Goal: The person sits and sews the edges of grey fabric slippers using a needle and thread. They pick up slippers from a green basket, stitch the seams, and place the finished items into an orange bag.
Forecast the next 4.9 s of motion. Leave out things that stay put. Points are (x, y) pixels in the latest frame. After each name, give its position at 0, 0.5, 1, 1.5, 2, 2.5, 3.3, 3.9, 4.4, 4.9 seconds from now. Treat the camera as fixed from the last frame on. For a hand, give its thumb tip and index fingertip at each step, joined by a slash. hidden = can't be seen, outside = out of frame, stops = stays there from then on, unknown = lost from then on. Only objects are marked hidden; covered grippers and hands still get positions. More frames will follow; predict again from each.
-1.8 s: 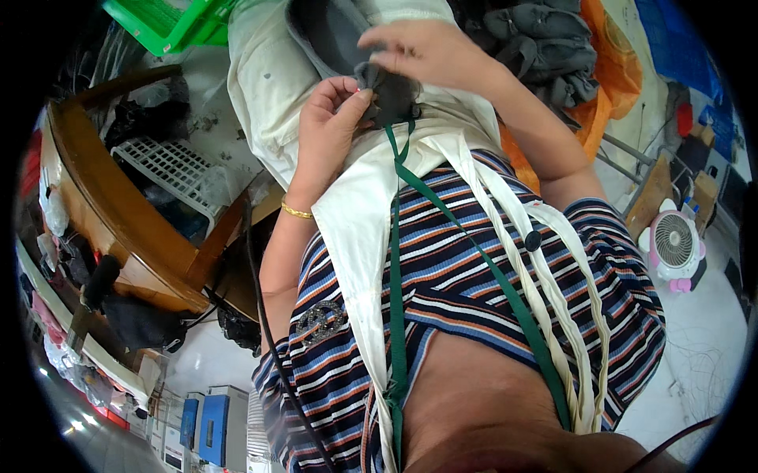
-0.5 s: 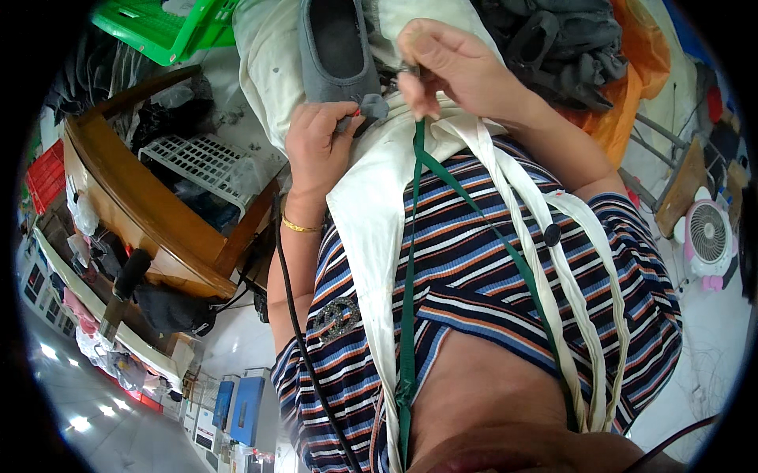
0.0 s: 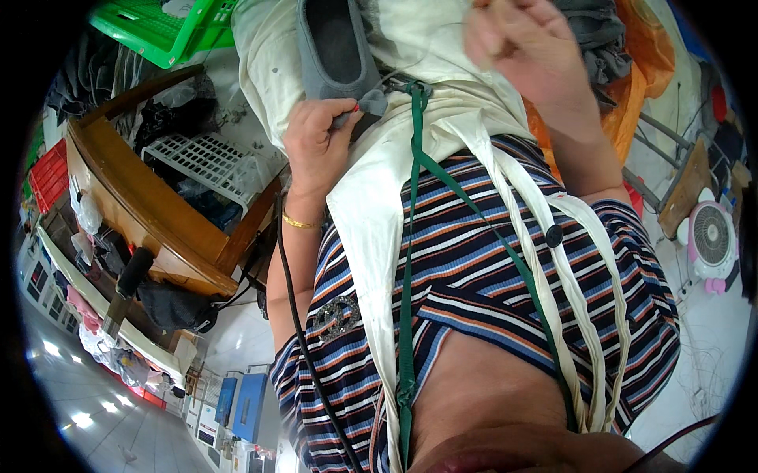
grey fabric slipper with bow: (339, 57) (338, 61) (337, 61) (335, 62) (331, 60) (328, 42) (340, 65) stops
sewing needle with thread: (474, 14) (359, 96) (360, 100) (357, 102) (343, 101) (334, 102) (315, 33) (352, 98) (358, 104) (357, 103)
right hand: (496, 2)/(471, 8) (381, 99)/(370, 92) (381, 99)/(370, 93) (371, 97)/(365, 98) (351, 95)/(354, 85) (341, 101)/(346, 94) (321, 31)/(334, 45) (369, 101)/(366, 95) (374, 105)/(370, 104) (374, 107)/(374, 101)

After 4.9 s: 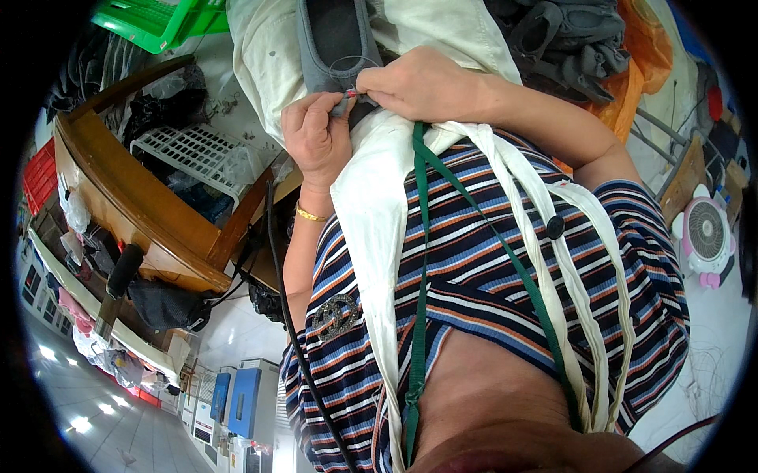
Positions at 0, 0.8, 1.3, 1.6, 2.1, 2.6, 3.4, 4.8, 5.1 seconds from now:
grey fabric slipper with bow: (338, 47) (337, 49) (338, 49) (336, 48) (333, 41) (337, 34) (341, 69) hidden (339, 54)
sewing needle with thread: (356, 90) (356, 92) (353, 91) (347, 91) (337, 93) (325, 94) (304, 31) hidden outside
left hand: (346, 104)/(340, 99) (340, 109)/(338, 100) (342, 108)/(339, 100) (338, 112)/(338, 103) (344, 112)/(346, 98) (337, 118)/(347, 100) (345, 104)/(342, 91) (339, 105)/(337, 92) (355, 120)/(324, 122)
right hand: (374, 93)/(374, 88) (377, 96)/(368, 90) (370, 94)/(366, 90) (362, 95)/(363, 87) (349, 91)/(357, 89) (335, 90)/(341, 85) (301, 29)/(311, 48) (234, 40)/(230, 75) outside

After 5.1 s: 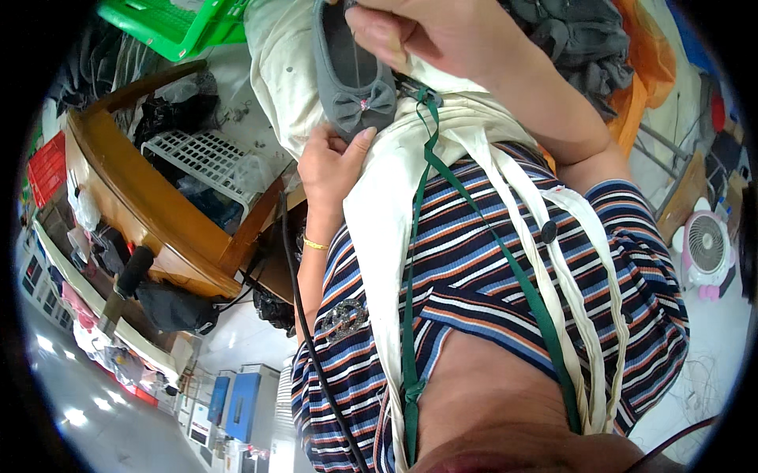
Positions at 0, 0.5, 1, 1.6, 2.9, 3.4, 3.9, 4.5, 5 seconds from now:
grey fabric slipper with bow: (353, 69) (267, 59) (320, 91) (337, 102) (342, 103) (337, 94) (333, 94) (335, 98) (345, 95)
sewing needle with thread: (353, 24) outside outside (325, 65) (332, 69) (368, 51) (305, 47) (319, 60) hidden
left hand: (367, 134)/(336, 134) (200, 76)/(186, 71) (273, 31)/(263, 28) (317, 78)/(303, 72) (329, 80)/(318, 78) (303, 51)/(308, 62) (303, 51)/(293, 60) (319, 61)/(305, 46) (285, 59)/(271, 74)
right hand: outside outside outside (341, 73)/(330, 57) (343, 72)/(343, 60) (367, 53)/(392, 42) (319, 18)/(315, 37) (325, 41)/(324, 65) (263, 63)/(278, 75)

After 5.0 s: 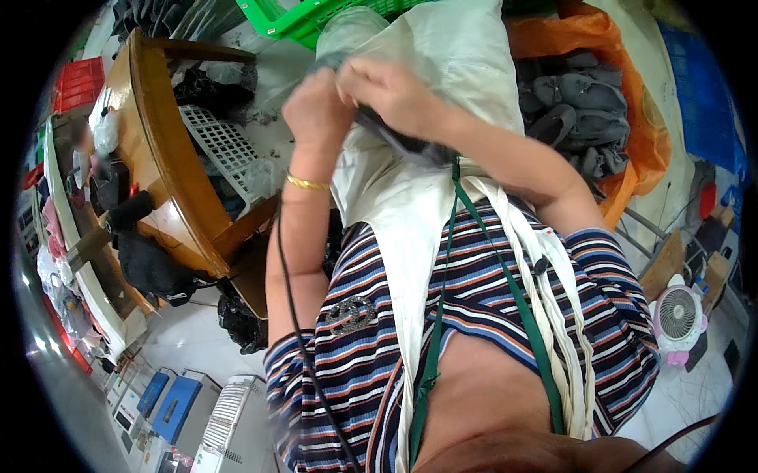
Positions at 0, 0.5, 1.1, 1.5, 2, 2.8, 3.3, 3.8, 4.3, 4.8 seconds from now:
grey fabric slipper with bow: (385, 130) (380, 99) (380, 129) (387, 130) (389, 122) (389, 132) (389, 133) (388, 131) (386, 135) (393, 138)
sewing needle with thread: hidden hidden (362, 92) (363, 97) (417, 51) (364, 97) (363, 96) (357, 95) (353, 96) (345, 90)
left hand: (346, 81)/(329, 89) (372, 75)/(326, 86) (339, 85)/(337, 89) (342, 92)/(342, 96) stops
right hand: (342, 75)/(347, 91) (367, 156)/(355, 148) (373, 96)/(373, 97) (372, 93)/(374, 88) (418, 57)/(422, 53) (382, 100)/(379, 97) (376, 102)/(375, 96) (375, 100)/(371, 96) (369, 101)/(366, 97) (352, 88)/(357, 84)

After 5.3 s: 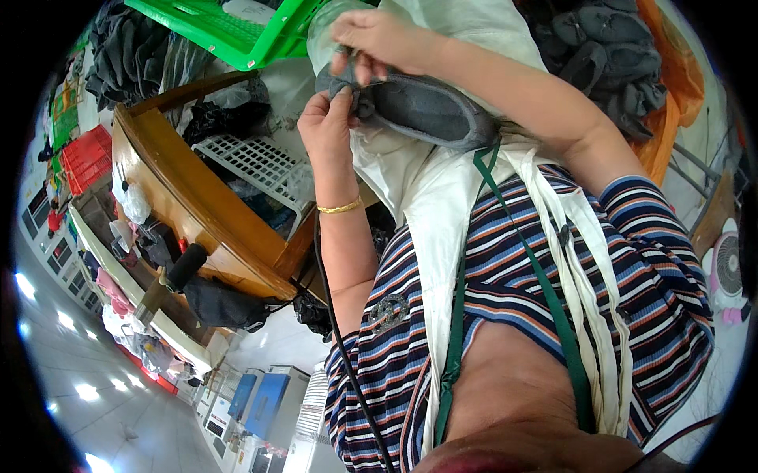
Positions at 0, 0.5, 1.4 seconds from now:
sewing needle with thread: (334, 41) (420, 3) (378, 46)
right hand: (332, 34)/(335, 49) outside (380, 42)/(377, 52)

